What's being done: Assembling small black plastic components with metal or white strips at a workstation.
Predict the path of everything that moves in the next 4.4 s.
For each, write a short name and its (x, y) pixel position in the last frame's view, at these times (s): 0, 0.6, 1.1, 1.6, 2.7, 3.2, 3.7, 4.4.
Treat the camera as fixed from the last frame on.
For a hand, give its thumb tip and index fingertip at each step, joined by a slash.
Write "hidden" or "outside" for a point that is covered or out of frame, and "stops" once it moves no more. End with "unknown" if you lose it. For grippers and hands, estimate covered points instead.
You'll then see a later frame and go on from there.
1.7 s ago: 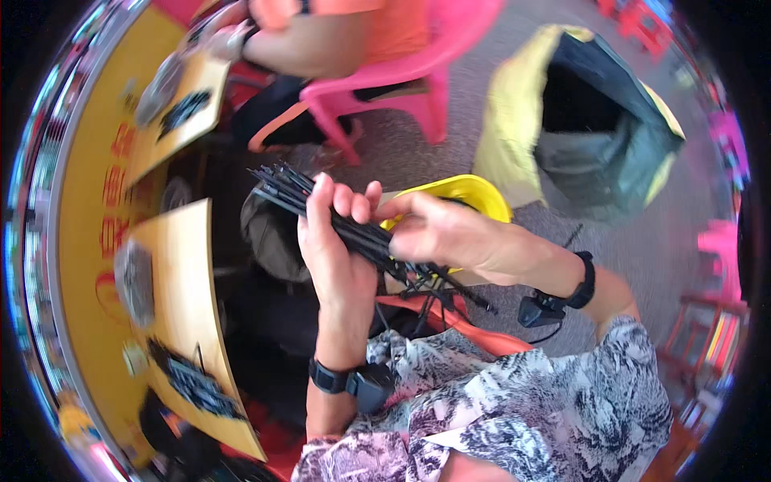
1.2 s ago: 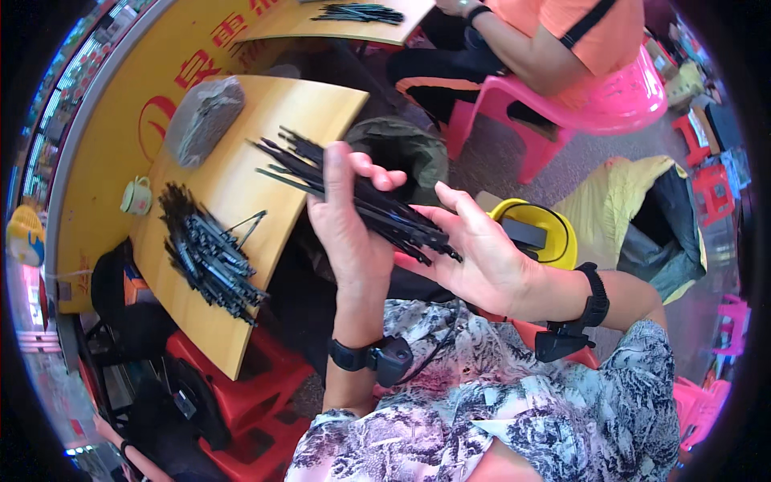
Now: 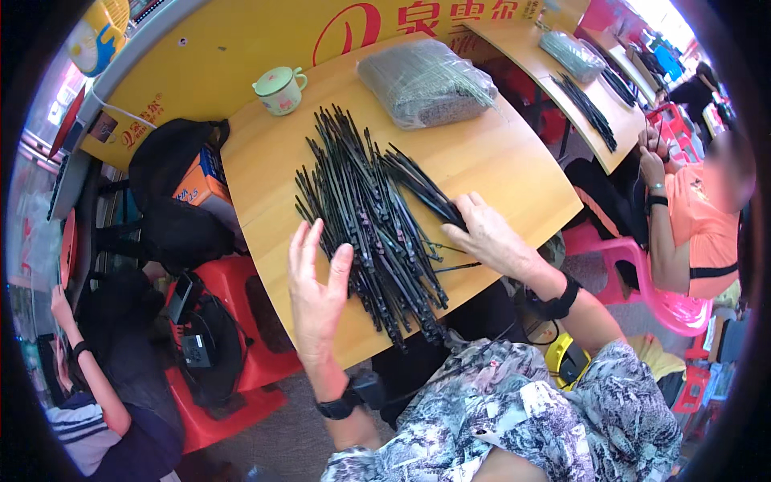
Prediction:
large pile of black plastic ribs: (365, 229) (365, 229) (365, 229) (355, 215) (365, 225) (371, 225) stops
left hand: (349, 246)/(319, 222) (283, 120)/(286, 135) (326, 274)/(340, 260) (265, 157)/(271, 158) (353, 146)/(353, 145) (357, 160)/(347, 148) (287, 257)/(262, 248) (355, 243)/(318, 228)
right hand: (451, 226)/(462, 211) (423, 358)/(384, 339) (424, 372)/(393, 356) (421, 346)/(390, 345) (418, 332)/(390, 324) (407, 329)/(399, 323) (448, 241)/(462, 202) (418, 207)/(417, 174)

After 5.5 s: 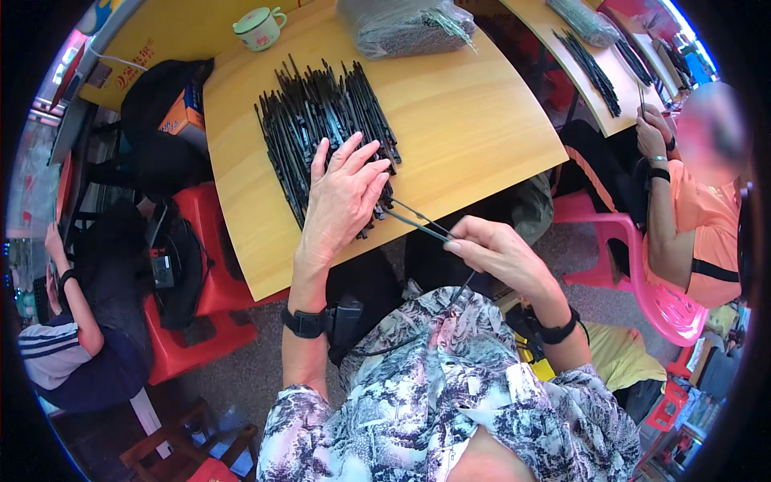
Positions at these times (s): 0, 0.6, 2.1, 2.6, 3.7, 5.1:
hinged black plastic rib: (424, 223) (462, 142) (475, 159) (478, 173) (483, 178) (462, 146)
left hand: (386, 177)/(384, 163) (474, 182)/(485, 176) (475, 186)/(473, 169) (473, 197)/(474, 180) (470, 204)/(471, 194) (466, 169)/(463, 154)
right hand: (456, 244)/(460, 251) (489, 193)/(489, 186) (701, 182)/(688, 174) (667, 116)/(650, 108) (729, 154)/(713, 133) (549, 62)/(543, 61)

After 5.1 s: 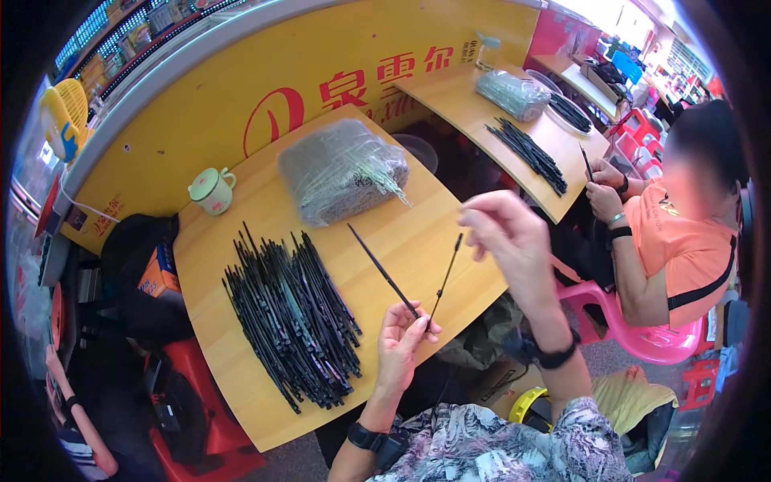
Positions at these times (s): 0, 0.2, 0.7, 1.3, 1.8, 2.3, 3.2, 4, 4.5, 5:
hinged black plastic rib: (419, 295) (413, 293) (413, 295) (417, 291) (425, 288) (430, 310) (430, 316) (426, 316) (433, 313) (466, 302)
thin metal wire: hidden hidden (406, 202) (404, 197) (421, 220) (478, 251) (453, 281) (475, 269) (487, 260) (482, 289)
left hand: (426, 319)/(421, 304) (420, 320)/(415, 306) (421, 321)/(416, 307) (421, 318)/(416, 302) (420, 320)/(414, 295) (424, 333)/(422, 305) (428, 336)/(427, 309) (425, 332)/(425, 323) (426, 330)/(426, 327) (454, 340)/(453, 338)
right hand: (483, 216)/(477, 213) (430, 212)/(436, 205) (418, 220)/(425, 220) (419, 227)/(420, 215) (446, 258)/(446, 258) (455, 300)/(451, 299) (445, 310)/(438, 313) (446, 312)/(444, 313) (515, 282)/(469, 288) (491, 293)/(477, 295)

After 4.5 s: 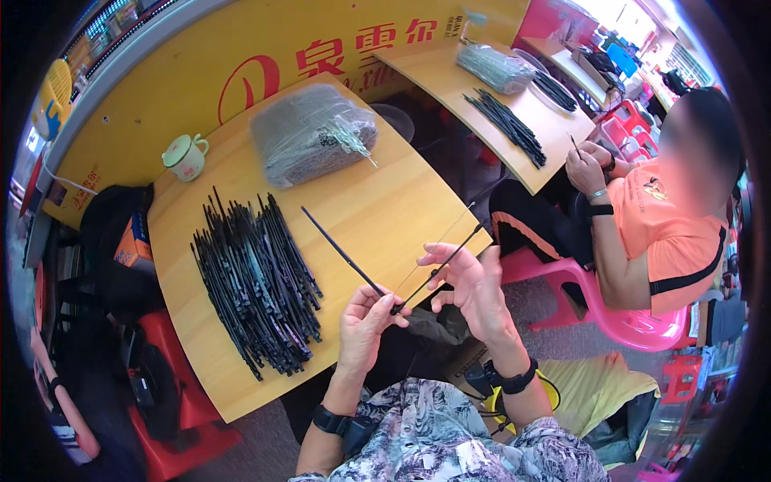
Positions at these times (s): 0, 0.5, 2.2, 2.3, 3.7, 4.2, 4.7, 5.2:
hinged black plastic rib: (395, 280) (430, 268) (470, 197) stops
thin metal wire: (453, 227) (446, 255) (479, 187) (478, 187) (483, 179) (480, 177) stops
left hand: (388, 297)/(389, 294) (416, 308)/(416, 307) (465, 208)/(461, 211) (465, 209)/(462, 211) (466, 205)/(464, 204) (466, 203)/(463, 202) stops
right hand: (479, 247)/(431, 253) (455, 260)/(440, 261) (483, 192)/(472, 181) (483, 193)/(472, 181) (478, 188)/(480, 189) (475, 186)/(479, 187) stops

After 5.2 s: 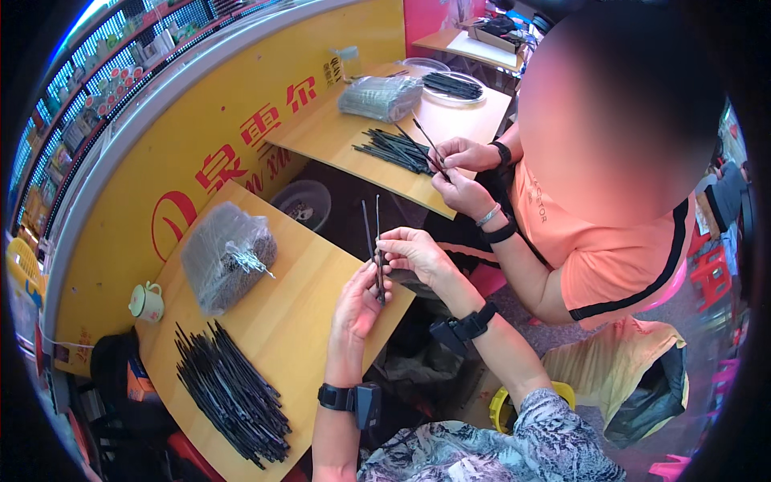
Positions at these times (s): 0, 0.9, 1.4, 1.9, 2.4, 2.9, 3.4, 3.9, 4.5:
hinged black plastic rib: (377, 252) (374, 262) (345, 286) (313, 312) (312, 330) (292, 308) stops
second hinged black plastic rib: (429, 151) (429, 151) (429, 151) (429, 151) (429, 151) (429, 151) (420, 169) (426, 169) (420, 176)
left hand: (371, 265)/(380, 260) (376, 276)/(381, 268) (352, 300)/(354, 288) (326, 329)/(325, 316) (312, 339)/(297, 321) (410, 189)/(403, 182) (416, 150)/(405, 157) (422, 157)/(413, 162) (412, 161)/(404, 165)
right hand: (382, 241)/(382, 240) (380, 261)/(381, 256) (370, 309)/(373, 297) (341, 340)/(344, 327) (332, 345)/(334, 338) (368, 312)/(374, 301) (374, 302)/(382, 300) (369, 301)/(374, 299) (375, 297)/(376, 306)

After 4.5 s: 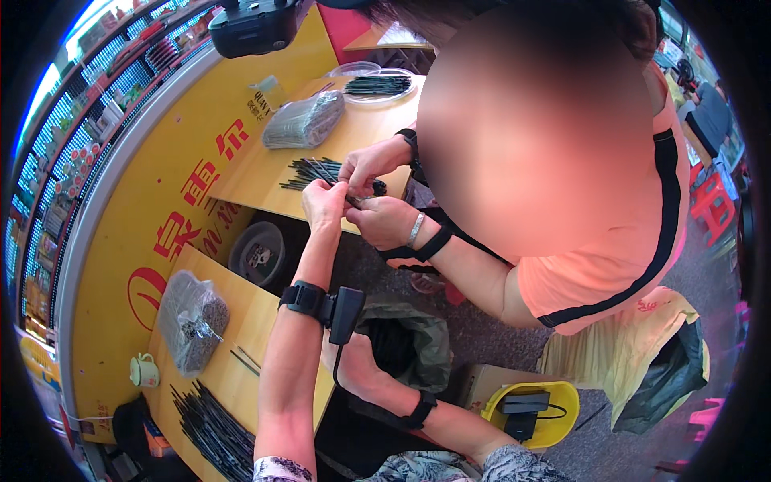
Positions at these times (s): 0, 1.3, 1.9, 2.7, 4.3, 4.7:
second hinged black plastic rib: (349, 198) (341, 203) (326, 210) (326, 207) (340, 183) (340, 183)
left hand: (341, 183)/(333, 189) (344, 195)/(338, 201) (339, 202)/(334, 201) (338, 206)/(333, 206) (265, 376)/(269, 356) outside/(233, 481)
right hand: (325, 336)/(329, 345) (370, 280)/(375, 282) (353, 290)/(357, 292) (347, 312)/(349, 314) (348, 324)/(351, 323) (350, 328)/(353, 322)

